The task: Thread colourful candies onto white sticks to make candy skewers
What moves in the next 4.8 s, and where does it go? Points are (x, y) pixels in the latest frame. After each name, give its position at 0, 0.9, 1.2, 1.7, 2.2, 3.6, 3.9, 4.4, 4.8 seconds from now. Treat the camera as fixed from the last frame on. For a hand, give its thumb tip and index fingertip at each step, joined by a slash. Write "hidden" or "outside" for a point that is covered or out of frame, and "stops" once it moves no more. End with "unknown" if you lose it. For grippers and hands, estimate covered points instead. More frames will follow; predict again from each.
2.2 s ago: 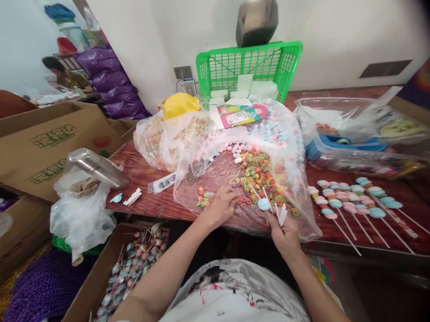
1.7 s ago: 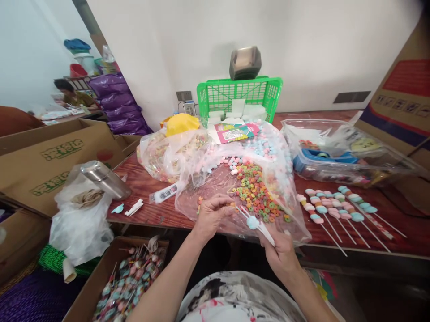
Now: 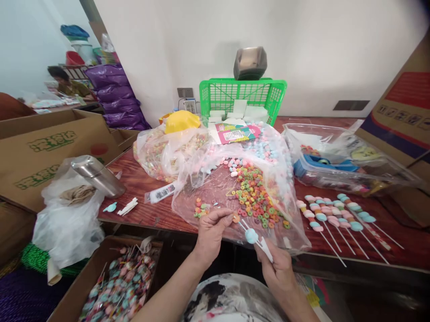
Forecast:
bundle of white sticks: (266, 250) (239, 215) (241, 220) (275, 219) (266, 215) (256, 224) (265, 228) (255, 230) (258, 224)
candy skewer with blue marshmallow: (251, 235) (229, 210) (230, 210) (257, 208) (253, 205) (246, 215) (254, 218) (246, 216) (246, 213)
orange ring candy: (236, 218) (211, 195) (226, 205) (253, 205) (248, 201) (241, 209) (248, 213) (241, 210) (241, 208)
white marshmallow: hidden hidden hidden hidden hidden (228, 192) (237, 198) (235, 194) (232, 192)
left hand: (234, 216)/(233, 212) (209, 193)/(206, 185) (229, 204)/(225, 191) (237, 172)/(241, 173) (231, 176)/(239, 179) (231, 197)/(229, 192) (237, 202)/(241, 198) (235, 197)/(239, 194) (234, 196)/(232, 186)
right hand: (261, 248)/(254, 249) (234, 217)/(229, 212) (237, 219)/(229, 214) (261, 213)/(256, 211) (259, 213)/(254, 204) (254, 225)/(246, 223) (261, 227)/(254, 228) (255, 227)/(244, 222) (253, 222)/(246, 221)

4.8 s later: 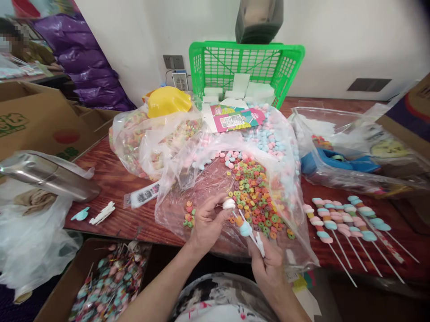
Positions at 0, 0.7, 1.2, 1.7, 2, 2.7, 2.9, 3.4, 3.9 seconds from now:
bundle of white sticks: (260, 245) (291, 232) (299, 219) (271, 230) (266, 228) (257, 225) (258, 221) (257, 220) (258, 223)
candy skewer with blue marshmallow: (245, 229) (267, 218) (274, 209) (261, 217) (252, 217) (244, 214) (242, 209) (242, 209) (237, 213)
orange ring candy: (240, 221) (261, 212) (271, 203) (256, 212) (247, 212) (240, 208) (238, 204) (238, 205) hidden
white marshmallow: (229, 204) (259, 200) (267, 197) (251, 205) (241, 205) (237, 203) (236, 199) (234, 201) (236, 205)
left hand: (231, 209)/(229, 195) (260, 209)/(265, 196) (236, 186)/(241, 182) (235, 196)/(239, 201) (233, 191)/(230, 188) (229, 194)/(230, 185) (230, 186)/(231, 188) (228, 188)/(230, 189) (232, 195)/(234, 205)
right hand: (254, 241)/(245, 239) (271, 228)/(267, 232) (275, 218)/(272, 228) (269, 227)/(262, 224) (259, 228)/(253, 229) (251, 222)/(245, 225) (247, 217)/(242, 223) (245, 218)/(241, 218) (241, 220)/(242, 231)

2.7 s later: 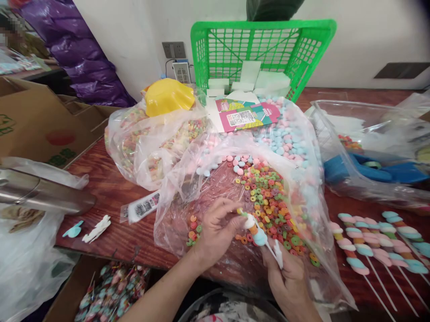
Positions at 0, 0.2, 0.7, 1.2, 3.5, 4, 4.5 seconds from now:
bundle of white sticks: (277, 255) (278, 251) (275, 247) (277, 252) hidden (280, 249) (281, 270)
candy skewer with blue marshmallow: (259, 238) (257, 232) (256, 229) (252, 237) hidden (268, 238) (267, 254)
white marshmallow: (250, 223) (248, 217) (246, 219) (250, 227) hidden (256, 224) (255, 236)
green ring candy: (245, 216) (246, 210) (245, 215) hidden hidden (253, 219) (252, 230)
yellow ring candy: (240, 211) (240, 201) (237, 209) hidden hidden (251, 217) (251, 226)
pink marshmallow: hidden hidden hidden hidden (239, 176) (249, 207) (253, 223)
left hand: (243, 218)/(244, 206) (244, 207)/(244, 208) (242, 211)/(243, 211) (247, 219)/(249, 231) (243, 176)/(242, 178) (250, 213)/(257, 203) (251, 227)/(262, 223)
right hand: (269, 251)/(261, 253) (263, 244)/(257, 250) (260, 242)/(254, 240) (256, 245)/(256, 257) unknown

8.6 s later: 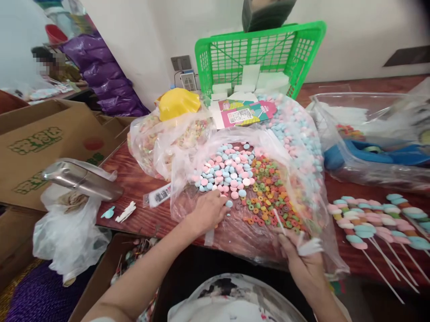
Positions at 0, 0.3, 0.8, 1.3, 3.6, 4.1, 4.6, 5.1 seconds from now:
bundle of white sticks: hidden (292, 247) (292, 250) (274, 242) (331, 256) (298, 246) (296, 252) (300, 250)
candy skewer with pink-and-blue marshmallow: hidden (271, 225) (272, 229) (256, 221) (295, 226) (276, 224) stops
pink-and-blue marshmallow: hidden hidden (224, 196) (233, 203) (295, 226) (276, 224) stops
left hand: (230, 205)/(227, 206) (220, 199)/(227, 199) (225, 200)/(226, 197) (237, 205)/(234, 198) (261, 216)/(262, 219) (252, 225)/(256, 223) (255, 225)/(260, 225) (245, 222)/(250, 223)

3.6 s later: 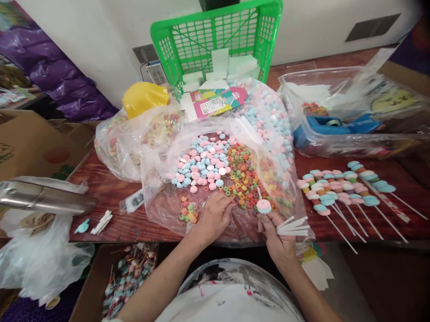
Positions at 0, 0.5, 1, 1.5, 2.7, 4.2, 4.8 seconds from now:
bundle of white sticks: (293, 227) (267, 224) (266, 230) (269, 228) (244, 239) (270, 234) (272, 239)
candy skewer with pink-and-blue marshmallow: (263, 207) (248, 208) (247, 210) (248, 208) (237, 216) (250, 211) (250, 212)
pink-and-blue marshmallow: (263, 207) (248, 208) (247, 210) (248, 208) (237, 216) (250, 211) (250, 212)
orange ring candy: hidden hidden hidden hidden (217, 204) (248, 209) (248, 210)
left hand: (233, 203)/(236, 206) (226, 214)/(231, 211) (228, 213)/(233, 212) (219, 211)/(226, 211) (219, 209)/(221, 205) (212, 180)/(215, 179) (219, 186)/(223, 189)
right hand: (263, 218)/(258, 228) (255, 223)/(249, 226) (255, 226)/(247, 223) (256, 224)/(248, 224) (252, 230)/(238, 223) (254, 222)/(245, 218) (255, 222)/(244, 217)

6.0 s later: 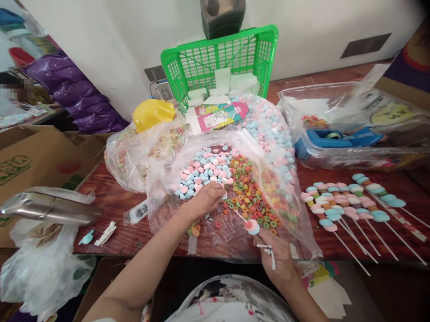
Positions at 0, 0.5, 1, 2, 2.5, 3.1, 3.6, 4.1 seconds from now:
bundle of white sticks: (270, 254) (269, 253) (263, 246) (251, 245) (249, 256) (252, 251) (251, 253) (249, 254)
candy skewer with pink-and-blue marshmallow: (252, 227) (250, 227) (249, 225) (242, 228) stops
pink-and-blue marshmallow: (252, 227) (250, 227) (249, 225) (242, 228) stops
orange ring candy: (249, 224) (248, 225) (246, 222) (240, 224) stops
pink-and-blue marshmallow: hidden hidden (225, 194) (225, 204) (214, 199) (221, 207) (223, 207) (226, 204)
left hand: (223, 199)/(226, 201) (219, 200)/(225, 203) (226, 199)/(234, 194) (223, 211)/(223, 201) (217, 203)/(213, 195) (223, 211)/(219, 203) (222, 214)/(220, 205) (229, 211)/(227, 202)
right hand: (255, 239)/(247, 228) (255, 239)/(247, 229) (261, 242)/(246, 227) (255, 245)/(238, 235) (259, 254)/(239, 231) (256, 250)/(241, 232) (251, 251)/(235, 237) (255, 253)/(237, 230)

